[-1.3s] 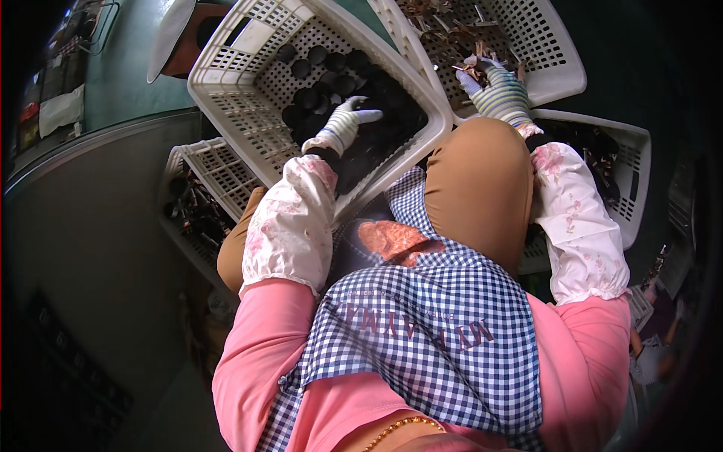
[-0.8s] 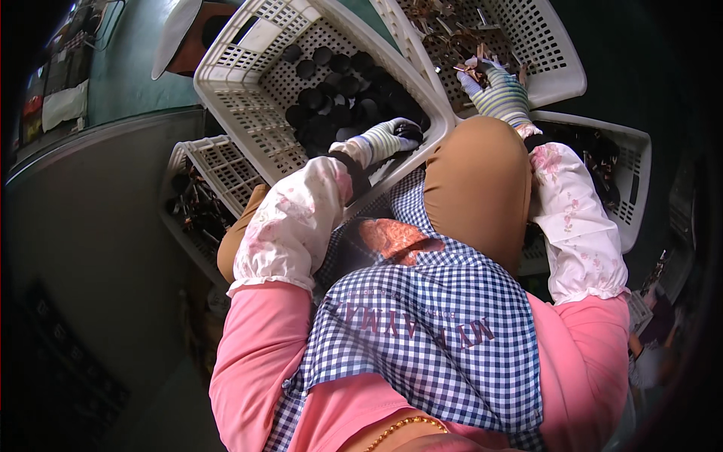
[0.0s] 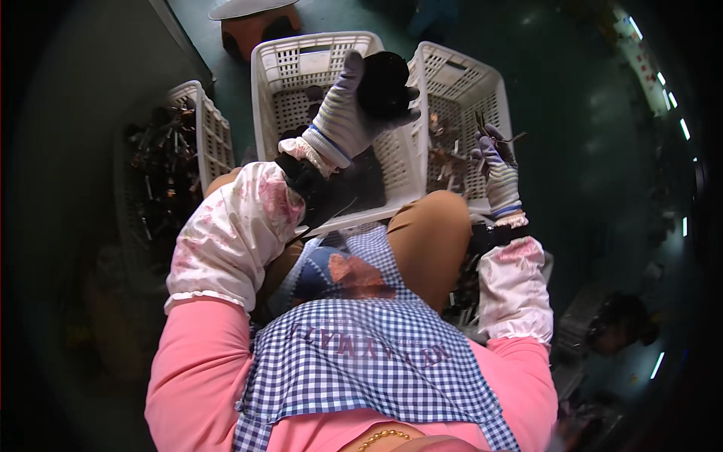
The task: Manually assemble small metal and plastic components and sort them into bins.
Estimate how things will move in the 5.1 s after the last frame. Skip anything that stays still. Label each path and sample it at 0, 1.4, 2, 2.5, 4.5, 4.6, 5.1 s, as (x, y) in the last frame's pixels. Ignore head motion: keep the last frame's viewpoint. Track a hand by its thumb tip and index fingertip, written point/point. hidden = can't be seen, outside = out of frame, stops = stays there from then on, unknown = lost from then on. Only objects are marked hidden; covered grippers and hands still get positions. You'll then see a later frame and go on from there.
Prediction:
stack of black plastic discs: (383, 87) (400, 100) (404, 102) (414, 103) (382, 73) (384, 74) (381, 81)
bunch of copper-coloured metal parts: (491, 141) (434, 69) (460, 76) (459, 79) (407, 95) (405, 97) (437, 118)
left hand: (356, 54)/(394, 61) (388, 68)/(396, 62) (408, 91)/(404, 78) (445, 125)/(429, 83) (399, 102)/(404, 62) (403, 106)/(407, 64) (393, 119)/(393, 71)
right hand: (484, 143)/(486, 130) (429, 77)/(445, 69) (455, 75)/(467, 70) (466, 89)/(466, 79) (425, 96)/(404, 120) (421, 98)/(402, 121) (406, 102)/(390, 111)

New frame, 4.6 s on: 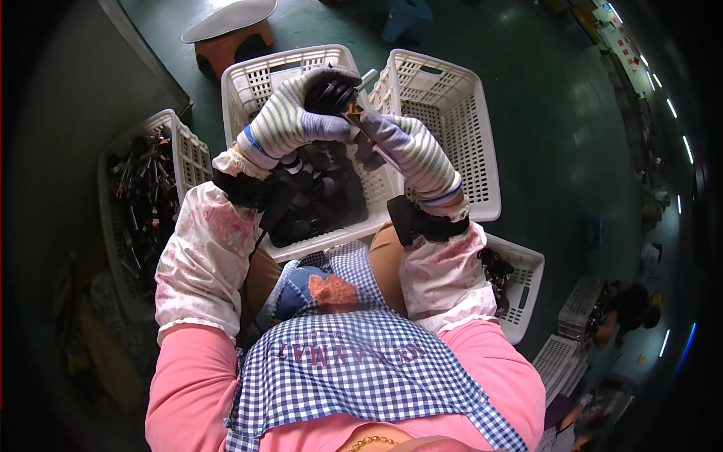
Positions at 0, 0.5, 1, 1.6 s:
stack of black plastic discs: (331, 96) (331, 102) (362, 105) (335, 100)
bunch of copper-coloured metal parts: (357, 116) (392, 135) (425, 154) (515, 251)
left hand: (351, 129)/(358, 81) (344, 142)/(348, 88) (345, 107)/(362, 78) (328, 92)/(344, 73)
right hand: (373, 116)/(357, 141) (358, 121)/(346, 131) (438, 151)/(418, 135) (512, 249)/(508, 245)

